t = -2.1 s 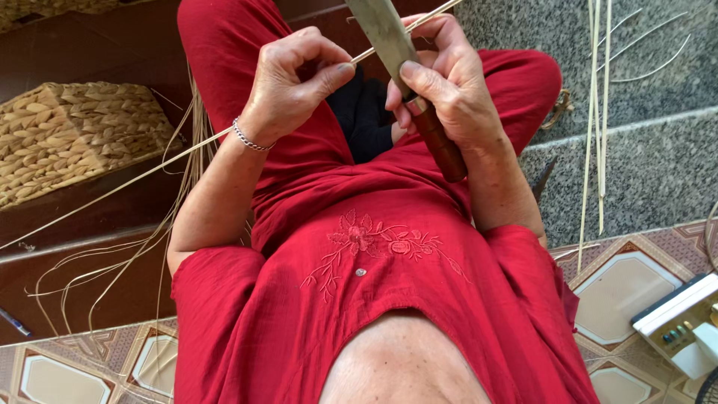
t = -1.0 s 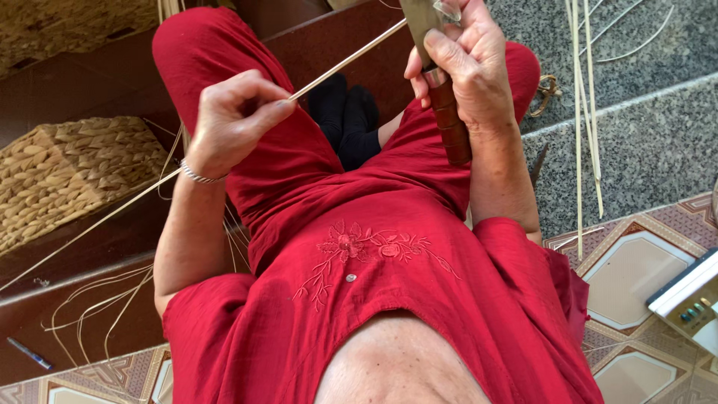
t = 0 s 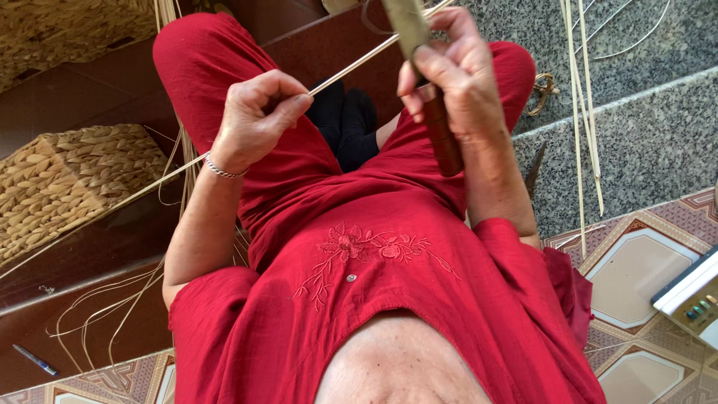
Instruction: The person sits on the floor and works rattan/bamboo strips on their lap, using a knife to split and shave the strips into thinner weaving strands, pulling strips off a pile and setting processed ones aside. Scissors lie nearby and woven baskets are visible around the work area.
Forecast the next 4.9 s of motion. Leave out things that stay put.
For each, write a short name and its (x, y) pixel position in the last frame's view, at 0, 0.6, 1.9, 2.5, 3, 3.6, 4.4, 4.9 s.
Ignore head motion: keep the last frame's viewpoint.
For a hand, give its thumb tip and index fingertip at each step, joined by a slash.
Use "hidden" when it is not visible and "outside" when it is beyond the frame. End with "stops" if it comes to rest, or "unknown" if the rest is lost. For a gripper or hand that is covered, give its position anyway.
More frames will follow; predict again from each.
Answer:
wooden-handled knife: (423, 70) (445, 99) (393, 124) (398, 119) (395, 116) (394, 112) (395, 111) (398, 107)
long pale rattan strip: (314, 91) (303, 97) (248, 142) (248, 135) (248, 131) (247, 129) (250, 128) (241, 129)
left hand: (306, 100)/(304, 100) (289, 99)/(297, 107) (358, 114)/(351, 115) (360, 111)/(349, 109) (362, 104)/(350, 104) (362, 102)/(345, 104) (369, 101)/(348, 100) (364, 97)/(348, 100)
right hand: (424, 53)/(432, 26) (449, 60)/(442, 7) (414, 123)/(367, 104) (424, 119)/(376, 98) (422, 117)/(373, 100) (420, 113)/(372, 98) (422, 115)/(376, 96) (427, 109)/(378, 92)

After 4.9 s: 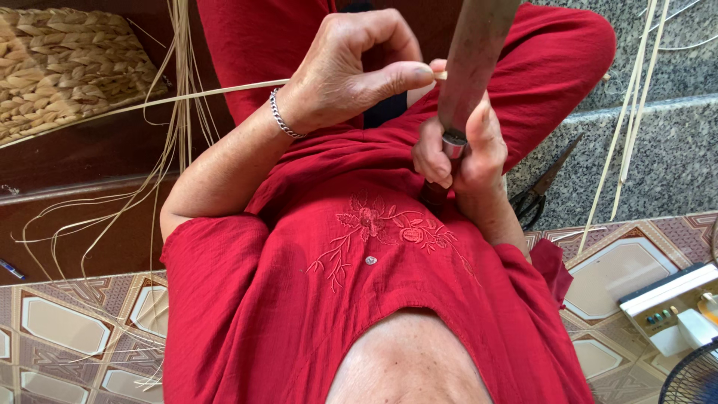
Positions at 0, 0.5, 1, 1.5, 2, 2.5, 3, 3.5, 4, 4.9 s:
wooden-handled knife: (462, 95) (452, 93) (445, 90) (444, 80) (453, 88) (448, 88) (458, 89) (447, 88) (463, 88) (370, 273)
long pale rattan strip: (275, 83) (277, 81) (274, 79) (273, 82) (275, 86) (280, 88) (280, 85) (286, 88) (279, 87) (333, 146)
left hand: (426, 74)/(404, 72) (426, 76)/(396, 75) (421, 74)/(393, 72) (421, 68)/(397, 67) (408, 71)/(391, 77) (421, 75)/(405, 78) (413, 74)/(391, 70) (423, 72)/(401, 72) (404, 79)/(394, 77) (408, 253)/(414, 225)
right hand: (498, 110)/(441, 70) (484, 99)/(425, 80) (478, 95)/(428, 79) (478, 88)/(423, 69) (485, 84)/(417, 73) (480, 87)/(422, 75) (493, 82)/(419, 69) (479, 93)/(416, 93) (494, 87)/(412, 73) (470, 272)/(416, 259)

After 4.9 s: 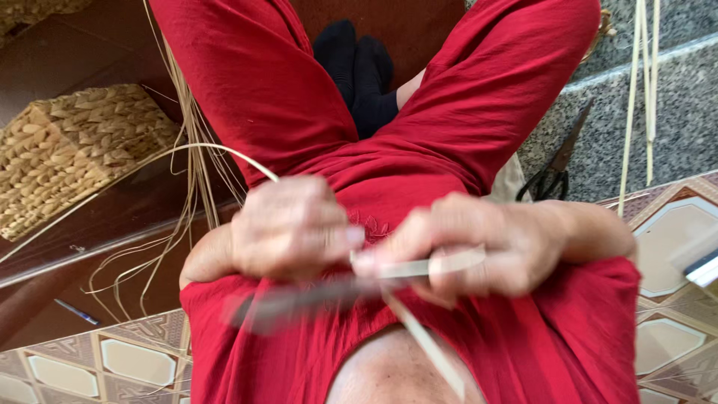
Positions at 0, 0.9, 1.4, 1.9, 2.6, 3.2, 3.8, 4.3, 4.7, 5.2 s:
wooden-handled knife: (342, 292) (512, 165) (546, 74) (516, 33) (439, 39) (415, 53) (444, 15) outside outside outside
long pale rattan strip: (271, 176) (385, 230) (388, 141) (374, 84) (388, 23) (386, 33) (344, 32) outside outside outside
left hand: (357, 269)/(361, 240) (394, 255)/(359, 211) (388, 153)/(321, 151) (366, 85)/(330, 94) (386, 27)/(347, 40) (382, 35)/(345, 47) (328, 42)/(304, 63) outside/(319, 10) outside outside
right hand: (445, 275)/(391, 269) (525, 197)/(441, 194) (608, 34)/(532, 32) outside/(512, 6) (461, 4)/(399, 18) (435, 26)/(398, 38) outside outside outside outside

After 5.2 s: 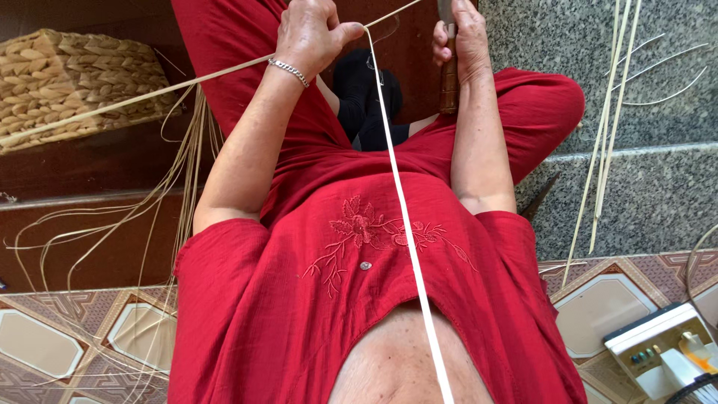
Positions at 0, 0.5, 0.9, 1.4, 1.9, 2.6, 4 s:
wooden-handled knife: (448, 34) (400, 37) (416, 62) (410, 87) (401, 112) (252, 270) (475, 93)
long pale rattan strip: (366, 27) outside (392, 25) (394, 50) (379, 112) (252, 222) (349, 93)
left hand: (388, 12)/(349, 20) outside (393, 17)/(367, 25) (385, 50)/(366, 52) (374, 109)/(350, 111) (258, 213)/(251, 187) (338, 85)/(294, 95)
right hand: outside outside (441, 24)/(380, 13) (437, 55)/(389, 59) (423, 119)/(381, 128) (350, 266)/(297, 234) (510, 63)/(482, 72)

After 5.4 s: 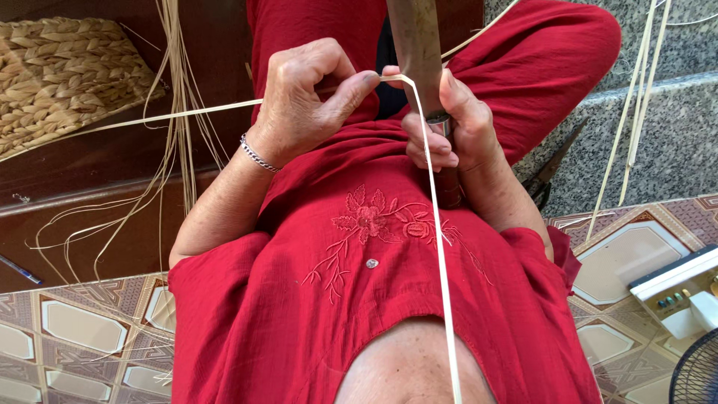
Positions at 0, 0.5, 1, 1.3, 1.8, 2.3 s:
wooden-handled knife: (427, 90) (422, 95) (427, 87) (440, 69) (509, 11) (470, 36)
long pale rattan strip: (384, 77) (386, 84) (395, 70) (379, 55) (338, 20) outside
left hand: (373, 76)/(343, 85) (375, 81)/(346, 92) (387, 69)/(353, 87) (367, 58)/(333, 70) (329, 22)/(300, 44) outside
right hand: (453, 72)/(388, 73) (449, 84)/(396, 82) (454, 66)/(405, 65) (469, 41)/(414, 34) outside outside

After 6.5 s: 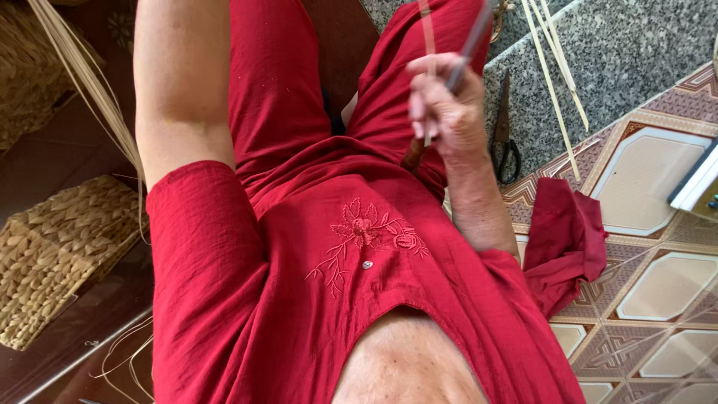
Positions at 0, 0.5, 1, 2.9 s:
wooden-handled knife: (452, 84) (460, 116) (492, 138) hidden
long pale rattan strip: (427, 34) hidden hidden (294, 99)
right hand: (422, 70)/(414, 63) (436, 119)/(430, 98) (482, 122)/(504, 105) outside

